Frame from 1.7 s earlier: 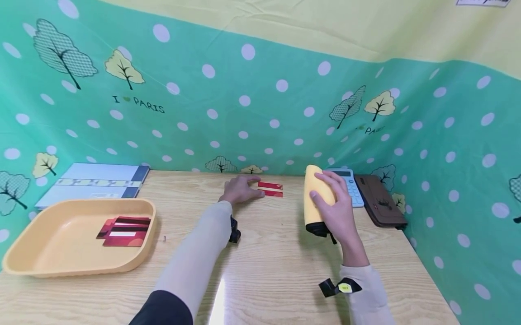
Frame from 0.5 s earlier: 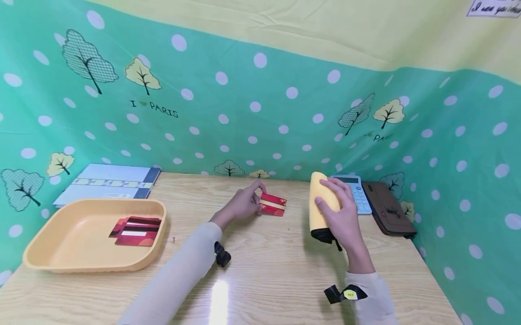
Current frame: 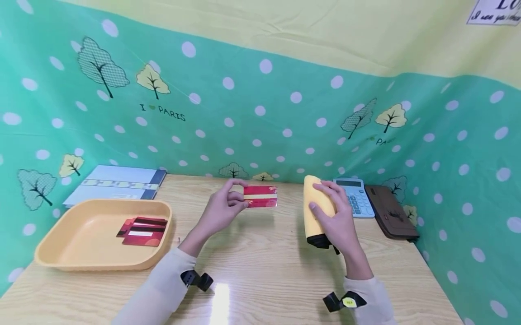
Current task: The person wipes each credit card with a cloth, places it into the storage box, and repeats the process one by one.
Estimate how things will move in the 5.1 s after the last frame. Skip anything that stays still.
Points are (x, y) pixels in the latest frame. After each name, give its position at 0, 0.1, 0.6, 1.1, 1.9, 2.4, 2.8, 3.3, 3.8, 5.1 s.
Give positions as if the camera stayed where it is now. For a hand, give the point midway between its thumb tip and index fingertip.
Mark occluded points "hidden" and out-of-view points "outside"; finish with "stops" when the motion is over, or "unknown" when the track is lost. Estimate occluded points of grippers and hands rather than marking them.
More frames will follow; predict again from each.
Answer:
red credit card: (260, 197) (259, 195) (261, 195) (265, 198) (269, 199) (271, 200) (266, 203) (263, 205) (266, 204) (263, 201)
folded yellow cloth: (317, 211) (315, 212) (305, 216) (297, 218) (295, 219) (292, 221) (284, 225) (280, 228) (285, 225) (305, 215)
left hand: (244, 195) (242, 194) (243, 194) (247, 197) (250, 198) (253, 199) (257, 202) (260, 205) (257, 202) (244, 202)
right hand: (310, 195) (307, 196) (296, 202) (288, 205) (285, 206) (281, 209) (273, 214) (268, 215) (274, 212) (297, 202)

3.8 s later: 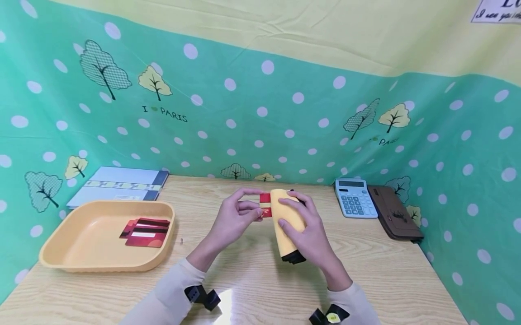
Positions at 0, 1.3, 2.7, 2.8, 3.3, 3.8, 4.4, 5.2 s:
folded yellow cloth: (287, 226) (307, 216) (304, 218) (302, 219) (296, 223) (288, 226) (281, 230) (288, 225)
left hand: (259, 203) (246, 203) (244, 195) (245, 195) (250, 198) (257, 202) (260, 204) (255, 201)
right hand: (276, 213) (299, 203) (296, 204) (293, 205) (285, 209) (277, 214) (269, 218) (278, 211)

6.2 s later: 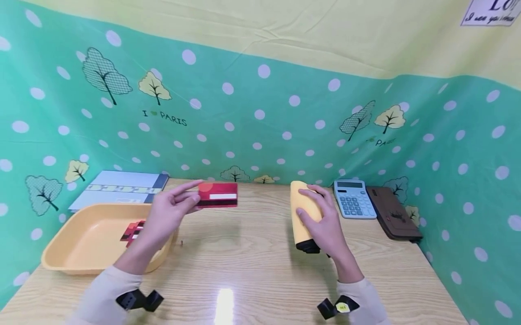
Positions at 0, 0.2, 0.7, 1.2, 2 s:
red credit card: (217, 195) (190, 196) (150, 210) (145, 226) (150, 234)
left hand: (195, 189) (168, 190) (125, 204) (126, 222) (129, 220)

